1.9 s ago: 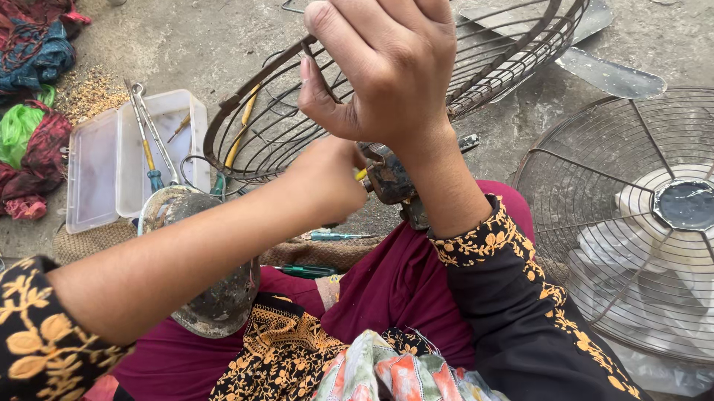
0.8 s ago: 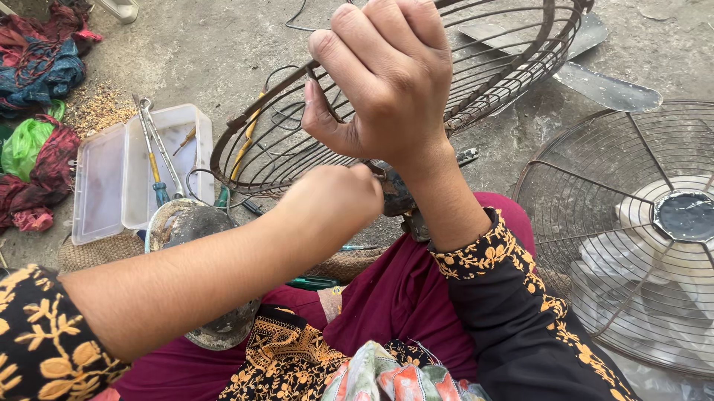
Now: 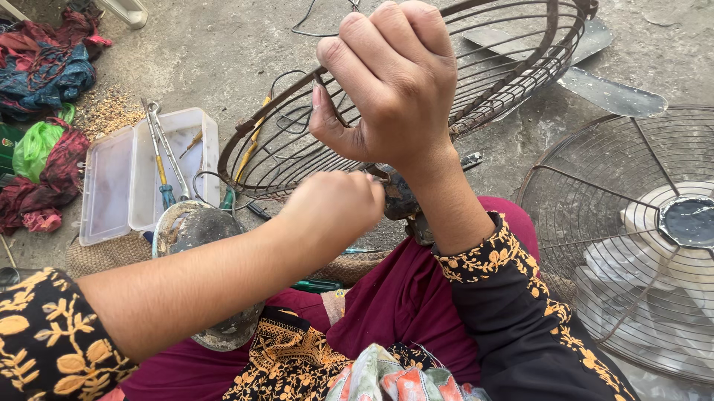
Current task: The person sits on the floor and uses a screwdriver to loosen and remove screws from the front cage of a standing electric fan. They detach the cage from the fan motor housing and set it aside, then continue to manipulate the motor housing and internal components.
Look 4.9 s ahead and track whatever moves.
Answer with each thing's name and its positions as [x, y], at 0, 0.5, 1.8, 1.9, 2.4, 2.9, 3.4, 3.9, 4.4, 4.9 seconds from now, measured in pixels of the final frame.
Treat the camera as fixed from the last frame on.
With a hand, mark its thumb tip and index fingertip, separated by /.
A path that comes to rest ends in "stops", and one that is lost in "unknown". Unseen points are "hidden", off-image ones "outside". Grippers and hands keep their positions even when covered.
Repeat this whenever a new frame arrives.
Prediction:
left hand: [351, 202]/[350, 201] [357, 206]/[363, 185] [360, 204]/[353, 194] [356, 210]/[362, 190] [358, 209]/[365, 193] [372, 203]/[369, 198] [356, 202]/[352, 199] [359, 205]/[364, 190] [351, 211]/[356, 197] [353, 209]/[358, 198]

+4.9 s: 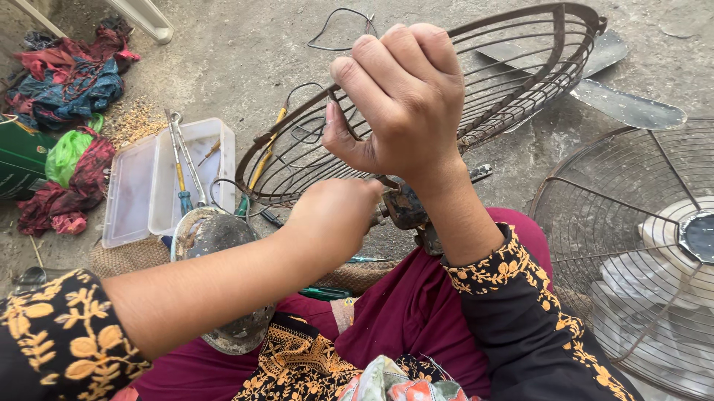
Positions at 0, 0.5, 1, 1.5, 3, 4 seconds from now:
rusty wire fan cage: [421, 107] [419, 109] [421, 109] [419, 108] [410, 106] [399, 107]
left hand: [359, 217]/[364, 206] [376, 219]/[377, 206] [362, 228]/[366, 212] [360, 217]/[366, 206] [360, 218]/[366, 200] [352, 217]/[361, 206]

